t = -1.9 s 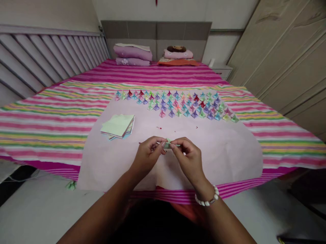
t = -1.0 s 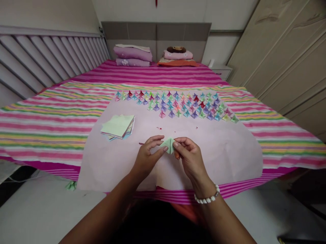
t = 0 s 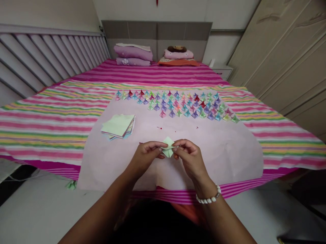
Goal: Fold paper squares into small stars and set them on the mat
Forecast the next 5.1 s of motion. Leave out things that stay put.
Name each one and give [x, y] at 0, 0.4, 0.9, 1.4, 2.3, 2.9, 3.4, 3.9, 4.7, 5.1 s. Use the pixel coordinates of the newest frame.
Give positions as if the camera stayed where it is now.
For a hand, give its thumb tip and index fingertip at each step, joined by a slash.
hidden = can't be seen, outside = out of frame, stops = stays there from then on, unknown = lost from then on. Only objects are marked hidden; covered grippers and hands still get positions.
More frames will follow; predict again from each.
small light green origami star: [168, 147] [168, 146] [168, 146] [165, 141] [169, 146] [168, 149] [166, 149] [167, 145] [169, 149] [168, 148]
left hand: [165, 149]/[167, 146] [168, 149]/[168, 147] [165, 144]/[166, 140] [166, 143]/[164, 144] [162, 142]/[166, 141] [163, 145]/[165, 147] [165, 145]/[163, 142] [167, 147]/[167, 143] stops
right hand: [173, 148]/[174, 146] [176, 147]/[174, 147] [171, 148]/[175, 140] [179, 142]/[177, 133] [171, 148]/[173, 146] [173, 150]/[172, 146] [167, 150]/[171, 151] [170, 147]/[170, 148] [168, 149]/[167, 146] [170, 148]/[167, 145]

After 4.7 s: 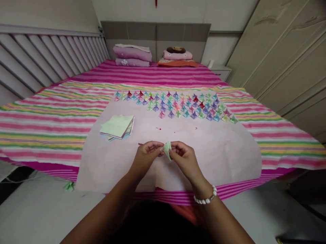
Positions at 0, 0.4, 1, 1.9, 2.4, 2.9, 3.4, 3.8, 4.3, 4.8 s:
left hand: [165, 147]/[164, 146] [167, 149]/[166, 144] [168, 154]/[174, 147] [167, 144]/[166, 148] [166, 150]/[163, 139] [165, 150]/[163, 145] [165, 151]/[165, 149] [167, 151]/[163, 149] [165, 152]/[164, 150] [165, 153]/[167, 147]
right hand: [167, 150]/[166, 147] [169, 149]/[166, 146] [171, 146]/[171, 144] [163, 154]/[167, 155] [167, 150]/[169, 156] [168, 152]/[170, 145] [168, 151]/[169, 148] [167, 152]/[167, 151] [166, 152]/[169, 148] [166, 153]/[168, 145]

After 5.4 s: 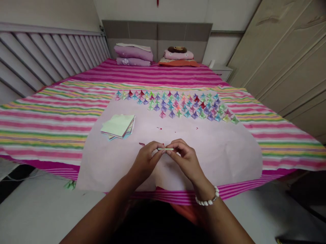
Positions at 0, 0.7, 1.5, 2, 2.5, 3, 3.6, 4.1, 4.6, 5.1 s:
small light green origami star: [166, 149] [166, 149] [166, 147] [164, 146] [162, 139] [163, 133] stops
left hand: [164, 150]/[166, 150] [164, 146]/[163, 150] [164, 149]/[164, 146] [163, 144]/[165, 144] [162, 136]/[165, 136] [161, 132]/[162, 132] [161, 135]/[161, 135] [158, 136]/[163, 134] [160, 135]/[162, 135] [162, 136]/[163, 137]
right hand: [167, 151]/[167, 149] [170, 148]/[172, 149] [171, 145]/[171, 146] [166, 145]/[165, 143] [165, 137]/[163, 137] [166, 131]/[165, 132] [166, 135]/[165, 135] [168, 135]/[166, 135] stops

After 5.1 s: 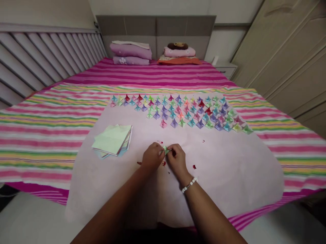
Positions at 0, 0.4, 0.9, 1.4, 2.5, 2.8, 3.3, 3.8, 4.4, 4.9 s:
small light green origami star: [165, 150] [167, 150] [131, 114] hidden [130, 108] stops
left hand: [163, 151]/[164, 151] [164, 150]/[165, 152] [128, 113]/[128, 114] unknown
right hand: [171, 152]/[167, 151] [170, 151]/[167, 146] [172, 148]/[170, 145] stops

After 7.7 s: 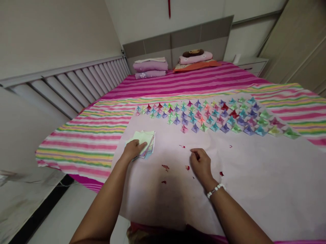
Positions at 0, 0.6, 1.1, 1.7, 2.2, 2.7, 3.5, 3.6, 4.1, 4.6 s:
light green paper square: [141, 140] [141, 138] [138, 137] [139, 138] [137, 137] [125, 136] [181, 179] [182, 183] [179, 169] [176, 173]
left hand: [147, 143]/[141, 143] [150, 142]/[141, 142] [142, 141]/[141, 141] [146, 142]/[139, 142] [142, 141]/[141, 145] [124, 138]/[128, 139] [180, 175]/[185, 178] [182, 179]/[187, 180] [174, 172]/[179, 167] [171, 162]/[179, 162]
right hand: [193, 153]/[190, 151] [194, 154]/[191, 151] [194, 154]/[190, 151] [194, 154]/[190, 151] [194, 154]/[190, 151] [193, 154]/[190, 152] [182, 169]/[184, 170] [184, 170]/[186, 171] [185, 170]/[184, 166] [188, 175]/[190, 176]

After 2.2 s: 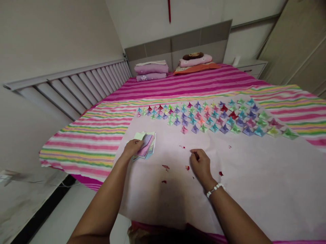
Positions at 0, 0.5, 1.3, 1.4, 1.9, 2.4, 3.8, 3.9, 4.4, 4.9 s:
light green paper square: [139, 138] [127, 136] [181, 174] [182, 177] [180, 163] [177, 167] [175, 164] [179, 171] [181, 170] [184, 174]
left hand: [143, 142]/[142, 145] [126, 138]/[129, 139] [179, 174]/[185, 177] [181, 177]/[186, 179] [174, 170]/[179, 166] [171, 161]/[178, 161] [178, 172]/[180, 166] [180, 175]/[181, 169] [180, 177]/[171, 171] [178, 175]/[177, 166]
right hand: [193, 154]/[190, 152] [193, 154]/[190, 152] [182, 167]/[184, 169] [183, 169]/[186, 170] [185, 169]/[184, 165] [187, 174]/[190, 175] [184, 174]/[189, 162] [183, 174]/[187, 166] [185, 173]/[189, 155] [183, 173]/[188, 155]

